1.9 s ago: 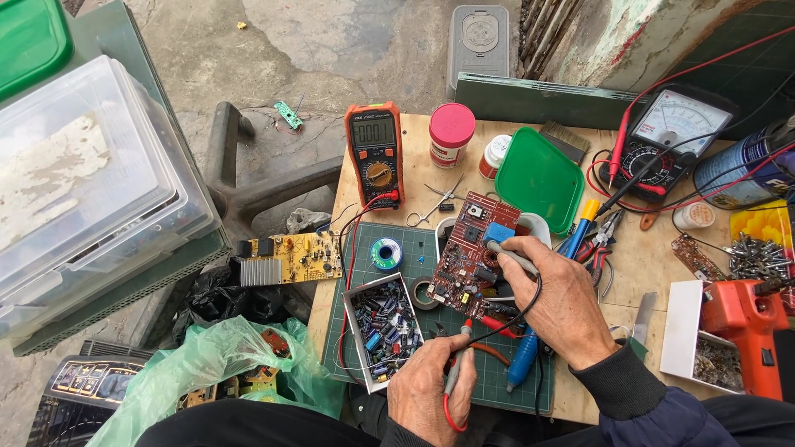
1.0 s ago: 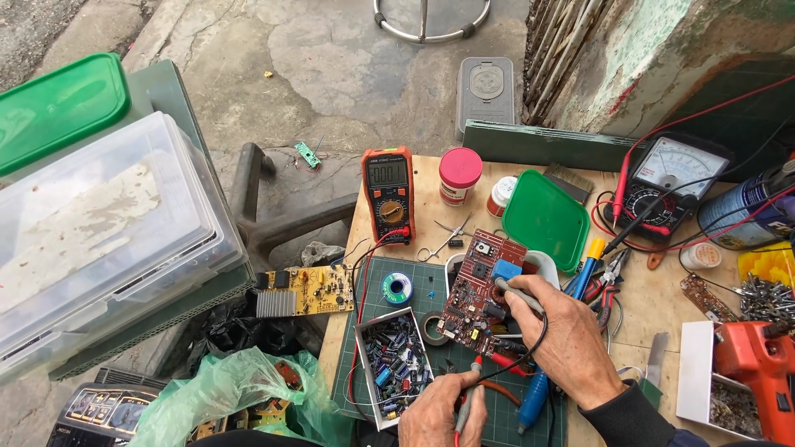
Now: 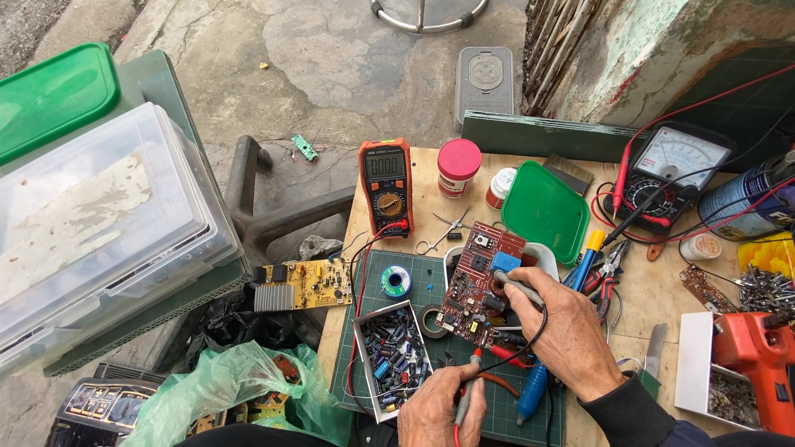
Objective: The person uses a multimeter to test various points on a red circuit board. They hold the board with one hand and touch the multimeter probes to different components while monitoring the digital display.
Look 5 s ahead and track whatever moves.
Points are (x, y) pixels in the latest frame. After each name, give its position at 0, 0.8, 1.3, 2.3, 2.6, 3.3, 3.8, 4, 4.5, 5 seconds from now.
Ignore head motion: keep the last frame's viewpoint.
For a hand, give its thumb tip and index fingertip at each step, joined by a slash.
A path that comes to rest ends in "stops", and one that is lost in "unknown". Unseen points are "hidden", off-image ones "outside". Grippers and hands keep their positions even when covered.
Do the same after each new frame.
grey test probe with black lead: (519, 287) (520, 286) (520, 285) (520, 286) (521, 285) (521, 283) (523, 281) (528, 270) stops
right hand: (509, 291)/(507, 280) (510, 290)/(509, 277) (510, 289)/(509, 276) (511, 289)/(509, 277) (510, 289)/(509, 276) (512, 289)/(510, 277) (514, 287)/(511, 273) (520, 275)/(517, 261) stops

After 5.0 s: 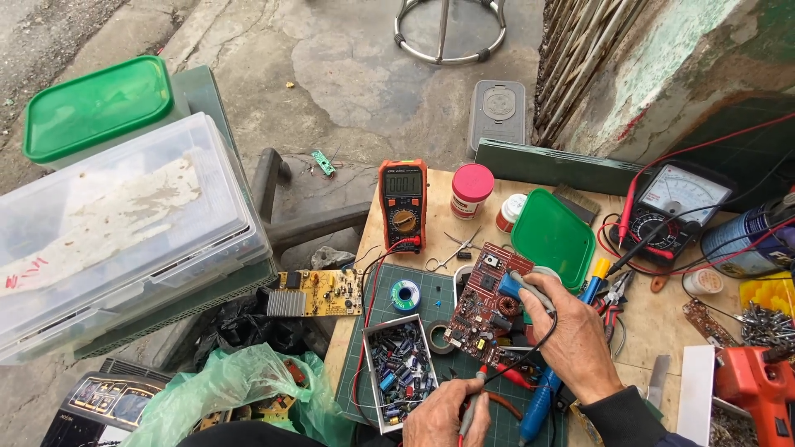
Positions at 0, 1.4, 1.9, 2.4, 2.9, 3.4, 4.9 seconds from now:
grey test probe with red tip and red lead: (472, 400) (471, 398) (472, 399) (473, 403) (471, 402) (488, 397) (452, 416)
grey test probe with black lead: (532, 291) (533, 289) (533, 290) (534, 287) (534, 286) (479, 398) (431, 405)
left hand: (486, 396)/(484, 381) (487, 397)/(482, 378) (488, 398)/(482, 378) (489, 399)/(484, 380) (486, 398)/(483, 380) (492, 434)/(494, 425) (401, 224)/(402, 230)
right hand: (523, 297)/(523, 282) (526, 296)/(524, 278) (525, 295)/(523, 281) (525, 292)/(522, 275) (526, 291)/(524, 278) (495, 401)/(473, 390) (428, 442)/(423, 431)

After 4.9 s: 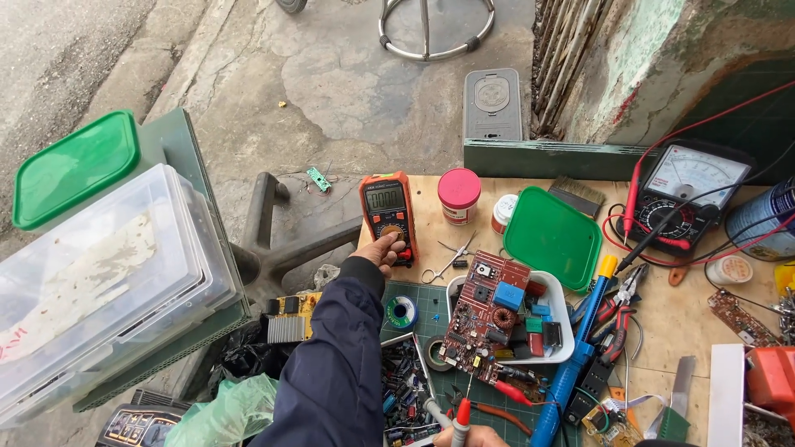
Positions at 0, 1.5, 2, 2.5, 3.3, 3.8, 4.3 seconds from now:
grey test probe with red tip and red lead: (461, 425) (396, 415) (436, 410) (439, 411) (450, 416) stops
grey test probe with black lead: (439, 415) (566, 417) (536, 342) (535, 344) (527, 320) (523, 298) (518, 302)
left hand: (395, 232)/(398, 236) (365, 412)/(388, 409) (450, 412)/(451, 401) (452, 413)/(452, 403) (465, 418)/(466, 403) stops
right hand: outside/(432, 441) (556, 413)/(533, 385) (526, 352)/(527, 320) (524, 353)/(525, 322) (515, 328)/(514, 301) (515, 302)/(515, 285) (508, 305)/(508, 287)

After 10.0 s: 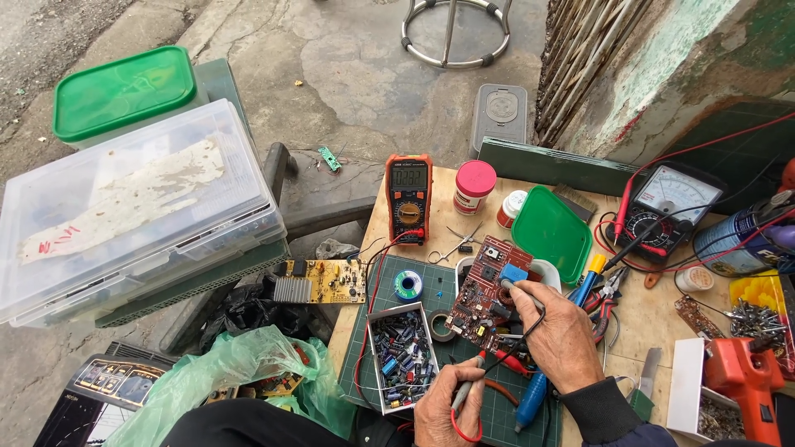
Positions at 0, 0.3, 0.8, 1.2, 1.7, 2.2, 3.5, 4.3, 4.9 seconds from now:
grey test probe with black lead: (523, 294) (523, 294) (522, 295) (522, 294) (538, 285) stops
right hand: (515, 294)/(514, 285) (515, 293)/(515, 285) (515, 294)/(515, 285) (516, 297)/(516, 285) (532, 285)/(530, 274) (530, 284)/(528, 272) (531, 277)/(527, 271) stops

